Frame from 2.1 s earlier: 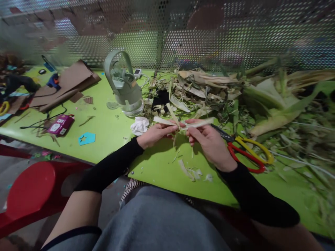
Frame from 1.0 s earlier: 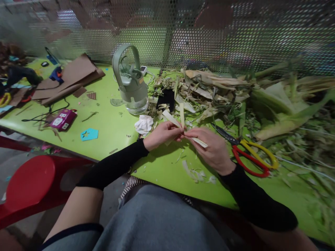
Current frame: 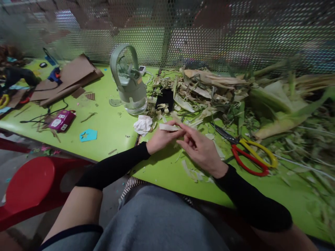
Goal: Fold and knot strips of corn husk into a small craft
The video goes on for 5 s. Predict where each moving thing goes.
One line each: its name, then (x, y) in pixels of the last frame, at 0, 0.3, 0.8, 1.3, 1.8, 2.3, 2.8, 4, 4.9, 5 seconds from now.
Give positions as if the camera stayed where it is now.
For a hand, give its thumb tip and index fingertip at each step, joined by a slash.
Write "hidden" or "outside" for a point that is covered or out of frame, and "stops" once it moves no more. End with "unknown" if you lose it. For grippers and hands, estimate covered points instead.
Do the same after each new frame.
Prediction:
knotted bundle of pale corn husk strips: (179, 128) (180, 132) (182, 132) (184, 127) (184, 131) (184, 132) (185, 132) (186, 129) (182, 133) (182, 133)
left hand: (185, 130)/(182, 130) (186, 135)/(187, 134) (184, 146)/(193, 128) (187, 126)/(185, 124) (185, 132)/(184, 132) (187, 134)/(184, 132) (188, 136)/(187, 133) (188, 130)/(183, 129) (185, 139)/(184, 143) (186, 135)/(186, 142)
right hand: (179, 140)/(177, 124) (174, 144)/(173, 127) (182, 139)/(177, 128) (185, 141)/(179, 141) (189, 131)/(188, 131) (184, 132)/(185, 133) (184, 131)/(187, 132) (186, 131)/(187, 132) (186, 136)/(182, 137) (186, 135)/(183, 135)

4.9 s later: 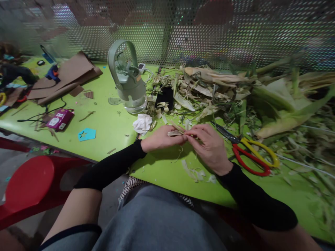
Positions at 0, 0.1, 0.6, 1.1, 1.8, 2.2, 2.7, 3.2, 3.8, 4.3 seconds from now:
knotted bundle of pale corn husk strips: (182, 132) (182, 132) (186, 135) (185, 136) (186, 137) (187, 136) (186, 138) (186, 137) (189, 136) (190, 135)
left hand: (185, 138)/(183, 142) (186, 134)/(186, 142) (190, 135)/(189, 139) (193, 135)/(188, 138) (186, 137)/(187, 139) (190, 141)/(186, 141) (190, 143)/(186, 146) (188, 140)/(188, 143) (189, 137)/(185, 140) (187, 135)/(187, 136)
right hand: (186, 135)/(182, 136) (186, 134)/(183, 134) (189, 133)/(185, 134) (187, 134)/(184, 134) (190, 135)/(191, 139) (191, 135)/(191, 138) (189, 139)/(188, 142) (191, 135)/(190, 135) (193, 132)/(191, 135) (193, 131)/(192, 133)

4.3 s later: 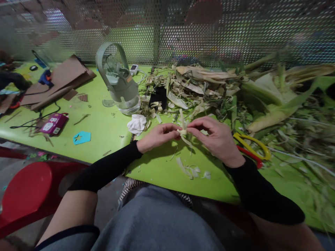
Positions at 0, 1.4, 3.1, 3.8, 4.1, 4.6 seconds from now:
knotted bundle of pale corn husk strips: (183, 132) (183, 134) (189, 149) (179, 130) (181, 134) (186, 140)
left hand: (181, 133)/(181, 134) (182, 135)/(180, 133) (190, 154)/(195, 152) (186, 135)/(181, 133) (189, 130)/(184, 142) (193, 143)/(189, 145)
right hand: (185, 129)/(185, 130) (182, 127)/(181, 129) (182, 126)/(181, 130) (187, 125)/(187, 130) (182, 127)/(183, 133) (187, 124)/(186, 123)

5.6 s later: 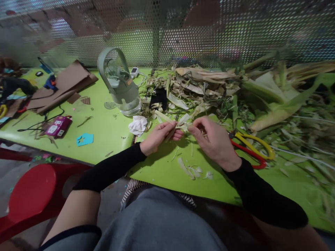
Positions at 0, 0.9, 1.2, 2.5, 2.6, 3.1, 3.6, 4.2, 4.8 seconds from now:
knotted bundle of pale corn husk strips: (177, 125) (177, 124) (180, 126) (180, 137) (180, 137) (182, 126) (184, 139) (181, 129) (181, 129)
left hand: (178, 122)/(180, 130) (180, 125)/(187, 126) (180, 127)/(182, 130) (191, 142)/(183, 145) (191, 144)/(182, 146) (182, 129)/(182, 126) (192, 138)/(186, 140) (181, 127)/(182, 128) (178, 130)/(175, 131)
right hand: (185, 127)/(191, 128) (183, 130)/(191, 132) (178, 135)/(187, 145) (184, 133)/(197, 147) (185, 134)/(195, 149) (185, 127)/(187, 134) (185, 125)/(184, 133) (181, 130)/(185, 138) (182, 130)/(181, 134)

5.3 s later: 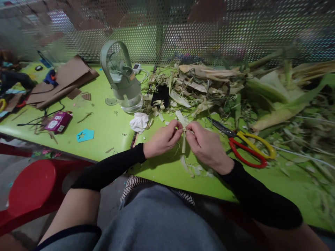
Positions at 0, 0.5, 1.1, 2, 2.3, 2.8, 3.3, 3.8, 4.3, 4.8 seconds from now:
knotted bundle of pale corn husk strips: (184, 130) (185, 129) (182, 127) (178, 122) (177, 118) (179, 118) (181, 121) (181, 126) (179, 129) (181, 122)
left hand: (182, 130)/(180, 132) (183, 130)/(183, 131) (184, 130)/(185, 126) (182, 121)/(181, 122) (174, 118)/(184, 117) (179, 120)/(182, 117) (182, 125)/(181, 122) (184, 131)/(180, 128) (179, 133)/(177, 131) (183, 125)/(181, 123)
right hand: (187, 130)/(186, 133) (184, 132)/(187, 138) (182, 128)/(183, 131) (178, 135)/(186, 145) (183, 125)/(185, 131) (185, 126)/(189, 126) (183, 128)/(180, 128) (184, 128)/(185, 134) (185, 131)/(187, 140) (184, 128)/(189, 131)

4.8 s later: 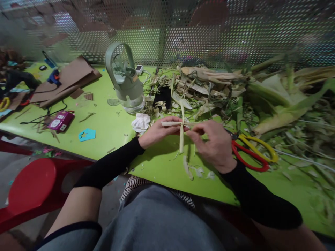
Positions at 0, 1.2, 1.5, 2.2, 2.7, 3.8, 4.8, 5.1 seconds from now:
knotted bundle of pale corn husk strips: (182, 124) (179, 133) (178, 128) (179, 131) (180, 129) (181, 127) (181, 129) (182, 130)
left hand: (184, 127)/(183, 125) (177, 131)/(181, 131) (180, 130)/(180, 127) (185, 132)/(182, 131) (181, 129)/(180, 125) (184, 130)/(179, 130) (182, 131)/(180, 129) (186, 137)/(184, 136)
right hand: (185, 130)/(190, 133) (183, 134)/(181, 135) (182, 133)/(181, 135) (181, 131)/(186, 132) (180, 129)/(186, 127) (185, 126)/(184, 127) (182, 133)/(181, 132) (183, 131)/(183, 128)

